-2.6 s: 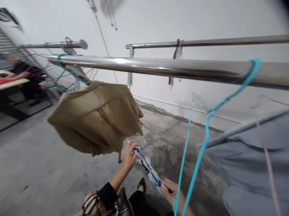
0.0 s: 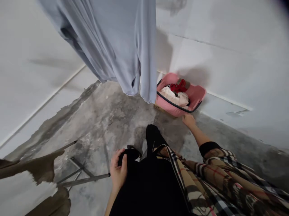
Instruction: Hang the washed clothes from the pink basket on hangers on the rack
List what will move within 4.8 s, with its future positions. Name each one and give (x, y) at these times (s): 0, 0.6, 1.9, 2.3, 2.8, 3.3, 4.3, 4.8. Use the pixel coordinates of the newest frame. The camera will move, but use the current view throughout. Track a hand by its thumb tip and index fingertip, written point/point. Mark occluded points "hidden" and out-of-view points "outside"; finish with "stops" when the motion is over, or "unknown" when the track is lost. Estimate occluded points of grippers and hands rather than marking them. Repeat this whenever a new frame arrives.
red patterned top: (179, 87) (179, 87) (179, 87) (179, 87) (167, 83) (180, 72) (129, 160) hidden
left hand: (124, 156)/(121, 150) (131, 153)/(130, 149) (127, 159)/(126, 154) (130, 145)/(128, 144) (129, 139)/(128, 139) (133, 138)/(131, 137) unknown
right hand: (182, 118)/(182, 116) (187, 137)/(185, 135) (167, 115)/(168, 108) (169, 118)/(170, 117) (166, 93)/(167, 91) (194, 63)/(190, 67) unknown

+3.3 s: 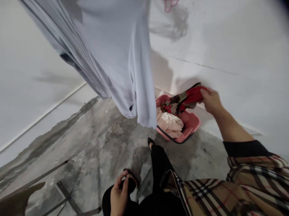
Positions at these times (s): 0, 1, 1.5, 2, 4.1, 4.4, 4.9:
red patterned top: (185, 99) outside hidden hidden hidden hidden hidden

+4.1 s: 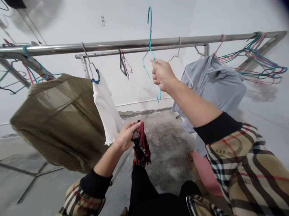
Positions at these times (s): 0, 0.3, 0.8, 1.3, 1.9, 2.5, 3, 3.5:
red patterned top: (141, 145) (141, 143) (151, 144) (161, 146) (155, 145) (160, 145) (164, 148) (171, 147)
turquoise hanger: hidden (171, 105) (196, 149) (201, 132) (209, 124) (179, 118) (186, 127) (183, 119)
left hand: (144, 123)/(141, 125) (138, 117)/(135, 116) (159, 120)/(157, 118) (173, 126)/(176, 123) (171, 118)/(172, 113) (151, 118)/(152, 113) (151, 125)/(151, 121) (149, 119)/(148, 117)

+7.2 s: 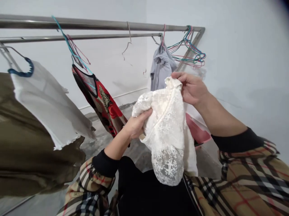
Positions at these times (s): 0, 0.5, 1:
white lace top: (165, 129) (137, 120) (144, 128)
left hand: (152, 109)/(153, 105) (134, 91)/(136, 91) (129, 107)/(131, 107)
right hand: (174, 78)/(168, 79) (147, 115)/(148, 101) (155, 100)/(155, 103)

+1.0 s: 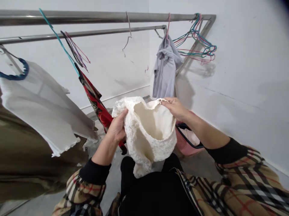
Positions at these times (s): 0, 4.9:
right hand: (159, 101)/(159, 104) (161, 89)/(155, 82)

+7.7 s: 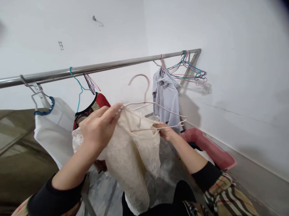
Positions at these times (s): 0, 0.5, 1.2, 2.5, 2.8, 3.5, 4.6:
red patterned top: (93, 111) (93, 111) (93, 111) (93, 111) (96, 138) (97, 140) (106, 133)
white lace top: (131, 153) (133, 146) (133, 151) (140, 114) (142, 110) (141, 111) (145, 108)
pale pink wire hanger: (147, 114) (125, 105) (127, 124) (131, 77) (132, 78) (133, 77) (135, 77)
left hand: (118, 112)/(121, 104) (95, 112)/(94, 105) (108, 129)/(111, 123) (88, 130)/(71, 119) (87, 124)/(81, 113) (89, 127)/(76, 115) (99, 127)/(87, 115)
right hand: (151, 126)/(151, 125) (166, 118)/(165, 113) (165, 123)/(161, 116) (137, 92)/(139, 87) (146, 93)/(145, 86) (155, 101)/(157, 89) (158, 94)/(159, 92)

